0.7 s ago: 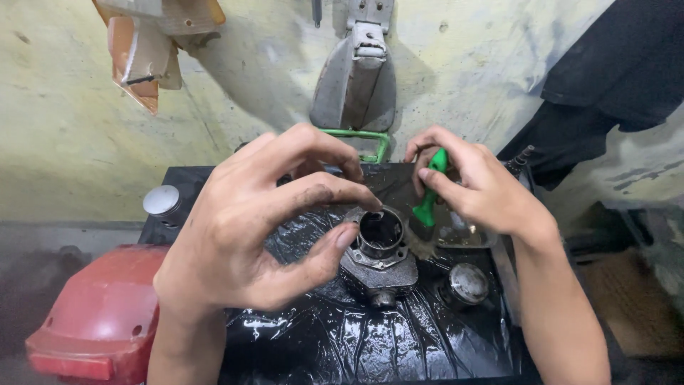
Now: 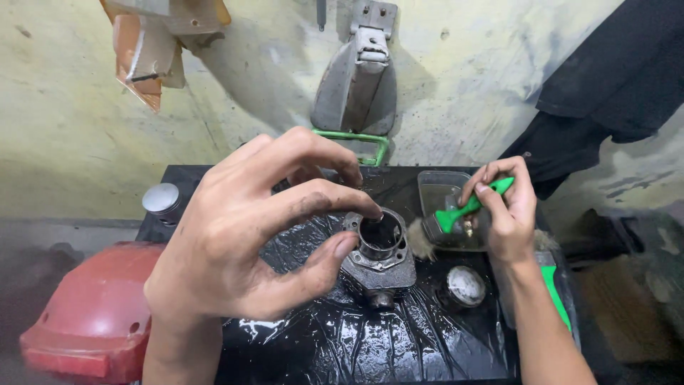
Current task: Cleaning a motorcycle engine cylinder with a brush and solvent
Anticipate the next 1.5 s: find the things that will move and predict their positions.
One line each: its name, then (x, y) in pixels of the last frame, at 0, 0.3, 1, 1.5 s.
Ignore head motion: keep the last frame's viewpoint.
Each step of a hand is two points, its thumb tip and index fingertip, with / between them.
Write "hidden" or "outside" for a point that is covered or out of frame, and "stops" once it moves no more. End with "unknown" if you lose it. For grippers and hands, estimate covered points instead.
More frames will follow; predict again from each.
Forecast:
green-handled paintbrush: (457, 214) (455, 203) (455, 215) (458, 300)
right hand: (478, 186)/(490, 181) (476, 172)/(488, 170) (473, 192)/(472, 179) (499, 305)/(500, 297)

